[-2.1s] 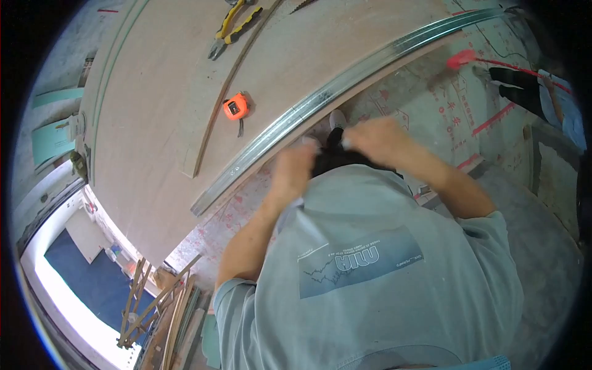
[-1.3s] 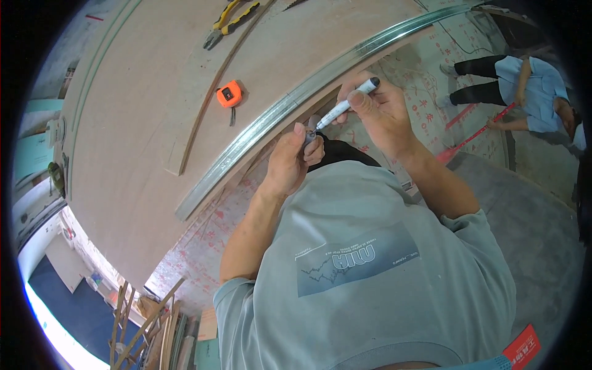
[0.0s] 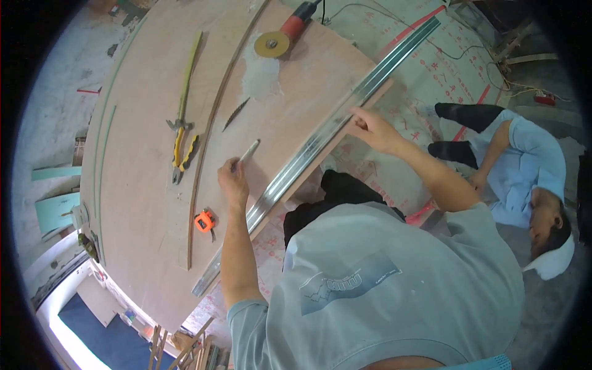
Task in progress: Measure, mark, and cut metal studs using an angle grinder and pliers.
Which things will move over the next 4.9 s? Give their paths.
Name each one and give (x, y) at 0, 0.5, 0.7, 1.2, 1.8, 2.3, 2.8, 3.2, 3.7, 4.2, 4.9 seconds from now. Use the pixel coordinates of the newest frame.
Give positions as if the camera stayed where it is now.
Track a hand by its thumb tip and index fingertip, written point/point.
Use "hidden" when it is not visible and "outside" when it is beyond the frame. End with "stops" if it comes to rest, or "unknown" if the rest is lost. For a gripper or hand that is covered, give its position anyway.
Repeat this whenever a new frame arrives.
white marker pen: (248, 154) (237, 160) stops
red and black angle grinder: (290, 30) (292, 33) (294, 36) outside (481, 55) (408, 92) (325, 177) (324, 158) (410, 133) (442, 108) (405, 72)
silver metal stud: (310, 153) (310, 153) (310, 153) (318, 137) (290, 139) (290, 139) (290, 139) (290, 139) (298, 153) (336, 116) (339, 109)
left hand: (241, 161)/(239, 158) (264, 219)/(255, 214) (278, 240)/(272, 236) (285, 211)/(283, 205) (384, 140)/(381, 133) (384, 94)/(383, 94) (318, 138)/(325, 133) (345, 120)/(337, 124) (244, 237)/(228, 229) (319, 148)/(306, 136) (364, 94)/(354, 81)
right hand: (349, 131)/(346, 114) (294, 31)/(282, 26) (298, 33)/(288, 31) outside (461, 74)/(460, 64) (427, 133)/(415, 130) (388, 172)/(379, 175) (363, 152)/(354, 123) (407, 149)/(408, 126) (428, 131)/(430, 114) (405, 109)/(406, 98)

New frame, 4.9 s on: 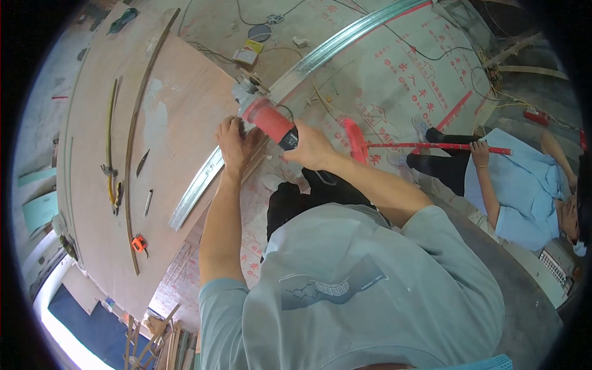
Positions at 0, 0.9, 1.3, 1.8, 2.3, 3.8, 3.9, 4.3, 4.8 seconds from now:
long silver metal stud piece: (338, 42) (329, 46) (327, 47) (325, 49) (328, 46) stops

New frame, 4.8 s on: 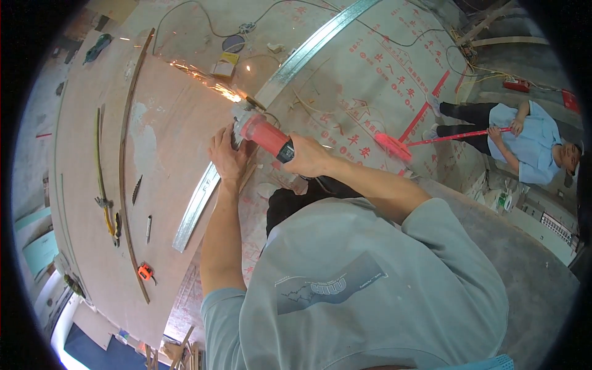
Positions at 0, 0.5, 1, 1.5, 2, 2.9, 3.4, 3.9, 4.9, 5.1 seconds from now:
red and black angle grinder: (265, 134) (270, 134) (276, 138) (230, 175) (213, 229) (244, 272) (255, 296) (245, 309) (224, 326) (224, 325)
silver metal stud: (213, 174) (214, 171) (213, 173) (215, 188) (215, 188) (215, 188) (215, 188) (215, 188) (218, 167) (223, 148)
long silver metal stud piece: (313, 44) (318, 45) (321, 70) (321, 70) (321, 70) (321, 74) (102, 53) (96, 169) (112, 201) (112, 201)
left hand: (244, 142)/(233, 124) (247, 140)/(235, 122) (246, 141)/(233, 123) (237, 188)/(243, 166) (205, 228)/(212, 223) (232, 274)/(237, 271) (245, 304)/(245, 294) (242, 314)/(239, 305) (219, 332)/(215, 321) (220, 333)/(215, 321)
right hand: (287, 168)/(293, 149) (291, 169)/(297, 150) (300, 171)/(306, 158) (277, 196)/(269, 165) (331, 137)/(332, 132) (325, 89)/(320, 88) (154, 16)/(131, 14) (118, 126)/(109, 118) (214, 166)/(221, 145) (213, 143)/(221, 121)

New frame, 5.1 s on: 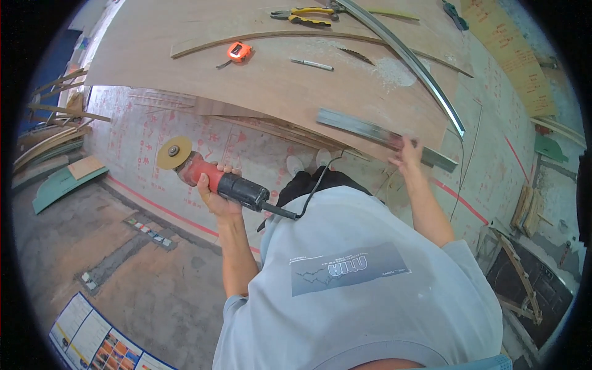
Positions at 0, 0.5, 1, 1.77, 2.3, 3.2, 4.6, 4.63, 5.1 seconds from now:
red and black angle grinder: (216, 179) (221, 186) (226, 181) (232, 171) (261, 152) (260, 146) (264, 125) stops
silver metal stud: (388, 139) (338, 45) (328, 109) (327, 115) (305, 117) (301, 114) (309, 110) stops
left hand: (203, 177)/(212, 163) (207, 182)/(217, 172) (221, 167)/(228, 169) (229, 158)/(239, 161) (254, 139)/(262, 141) (252, 133)/(259, 135) (256, 116)/(259, 115) stops
right hand: (404, 136)/(415, 139) (383, 86)/(375, 60) (339, 111)/(319, 101) (306, 125)/(305, 117) (301, 123)/(302, 118) (301, 122)/(301, 116) (298, 110)/(302, 113) stops

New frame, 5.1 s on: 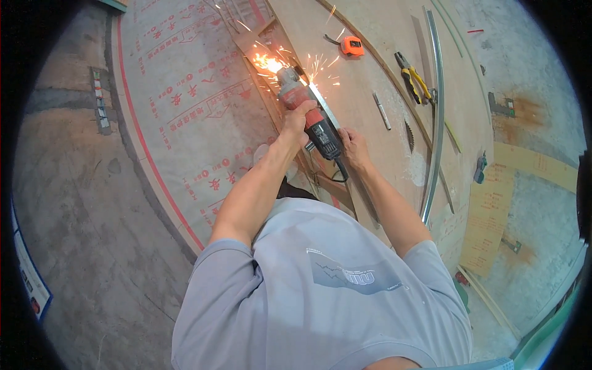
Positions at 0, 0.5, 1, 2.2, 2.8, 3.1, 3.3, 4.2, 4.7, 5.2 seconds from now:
red and black angle grinder: (309, 113) (316, 117) (311, 116) (300, 120) (301, 118) (302, 118) (302, 118) (304, 121) (303, 125) (330, 131)
silver metal stud: (341, 137) (346, 140) (341, 139) (346, 151) (346, 151) (347, 151) (347, 151) (349, 152) (345, 145) (381, 159)
left hand: (315, 103)/(313, 101) (320, 107)/(315, 105) (317, 107)/(314, 106) (303, 107)/(303, 101) (302, 105)/(306, 105) (305, 105)/(305, 102) (306, 106)/(307, 102) (308, 109)/(310, 108) (305, 110)/(308, 111) (338, 122)/(344, 119)
right hand: (340, 130)/(337, 135) (341, 131)/(338, 134) (341, 130)/(338, 135) (340, 148)/(340, 134) (339, 147)/(337, 132) (338, 148)/(338, 134) (338, 148)/(336, 130) (340, 147)/(337, 133) (338, 146)/(337, 131) (332, 185)/(322, 188)

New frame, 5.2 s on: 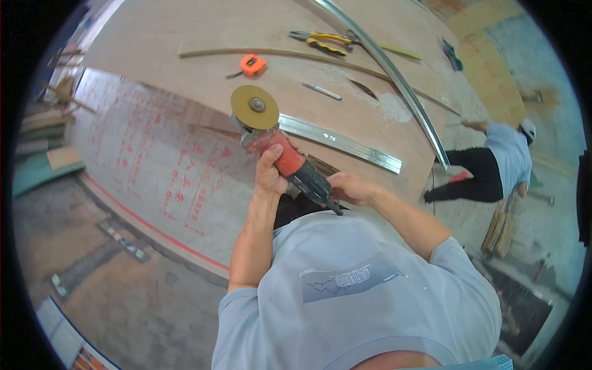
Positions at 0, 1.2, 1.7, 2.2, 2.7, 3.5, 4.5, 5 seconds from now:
red and black angle grinder: (283, 154) (411, 165) (396, 156) (417, 158) stops
silver metal stud: (339, 142) (326, 144) (194, 140) (133, 116) (123, 88) (113, 85) (166, 75) (77, 87)
yellow-handled pliers: (321, 41) (321, 41) (321, 41) (317, 42) (305, 49) (174, 130) (156, 161) (156, 151)
left hand: (278, 148)/(285, 137) (317, 148)/(327, 134) (203, 170)/(197, 162) (137, 109)/(136, 105) (138, 81)/(133, 87) (128, 73)/(122, 74) (145, 114)/(133, 100) (99, 88)/(96, 81)
right hand: (325, 187)/(320, 195) (409, 186)/(421, 177) (396, 175)/(409, 168) (327, 61)/(327, 43) (306, 53)/(311, 54) (185, 157)/(204, 156) (169, 175)/(182, 174) (169, 172)/(182, 169)

